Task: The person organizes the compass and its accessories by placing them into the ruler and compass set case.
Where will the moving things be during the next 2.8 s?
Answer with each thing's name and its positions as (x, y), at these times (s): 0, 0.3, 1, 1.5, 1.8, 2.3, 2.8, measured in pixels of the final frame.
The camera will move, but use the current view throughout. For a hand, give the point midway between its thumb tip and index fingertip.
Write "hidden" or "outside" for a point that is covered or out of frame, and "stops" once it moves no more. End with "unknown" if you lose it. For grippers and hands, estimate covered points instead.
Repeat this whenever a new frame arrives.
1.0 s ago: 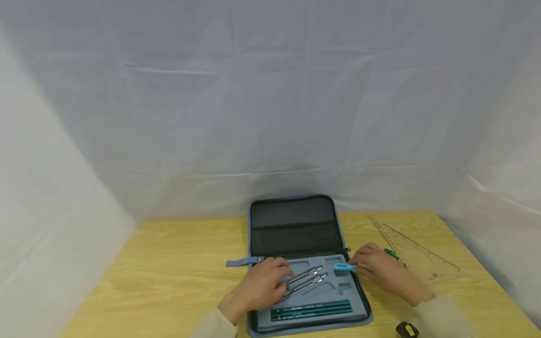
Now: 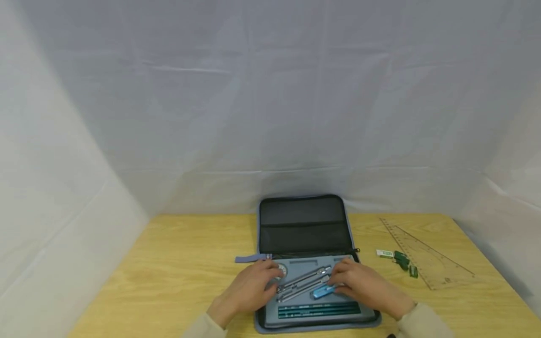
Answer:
left hand: (274, 277) (274, 279) (275, 280) (303, 296) (310, 299) stops

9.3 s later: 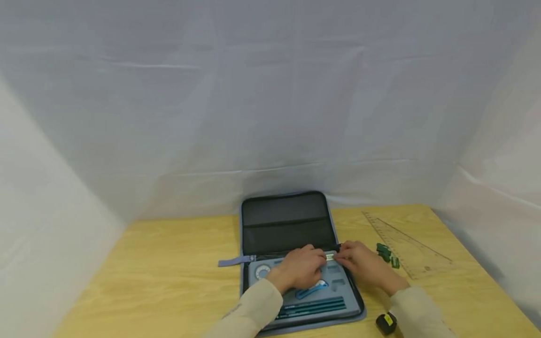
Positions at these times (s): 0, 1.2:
right hand: (326, 258) (338, 252)

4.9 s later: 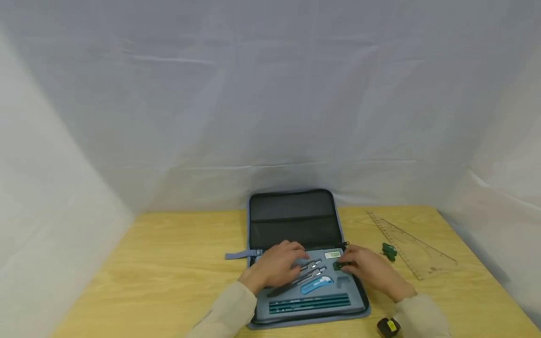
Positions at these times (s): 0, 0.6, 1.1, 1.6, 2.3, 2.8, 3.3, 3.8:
right hand: (330, 263) (330, 263) (335, 262) (335, 265) (335, 266) (336, 265) (349, 255) (369, 252)

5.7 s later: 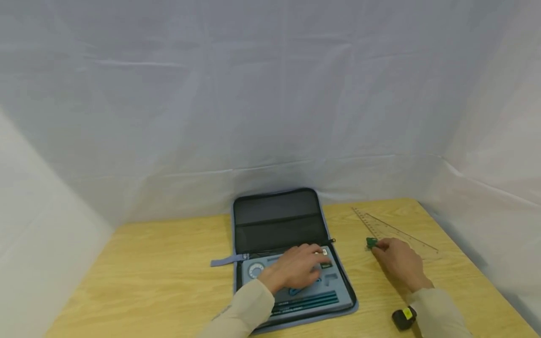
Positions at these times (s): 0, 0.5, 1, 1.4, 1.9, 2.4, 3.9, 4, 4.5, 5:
green L-shaped compass attachment: (373, 244) (360, 246) (341, 264) (330, 276) stops
left hand: (317, 262) (306, 262) (293, 266) (286, 268) (286, 271) (313, 283) (314, 278) (314, 275) (316, 266) (324, 260)
right hand: (363, 245) (352, 247) (333, 261) (323, 272) (321, 273) (324, 269) (328, 261) (332, 258) (355, 246) (365, 243)

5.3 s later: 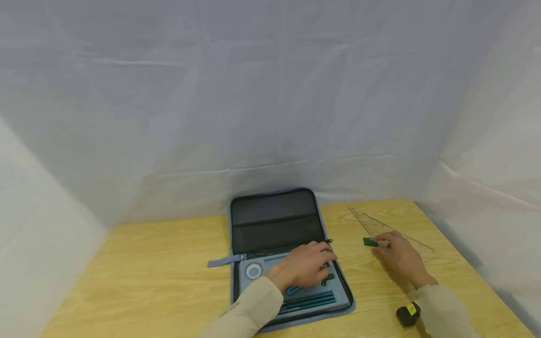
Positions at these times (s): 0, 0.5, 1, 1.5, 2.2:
left hand: (325, 261) (336, 262) (335, 264) (333, 265) (325, 262)

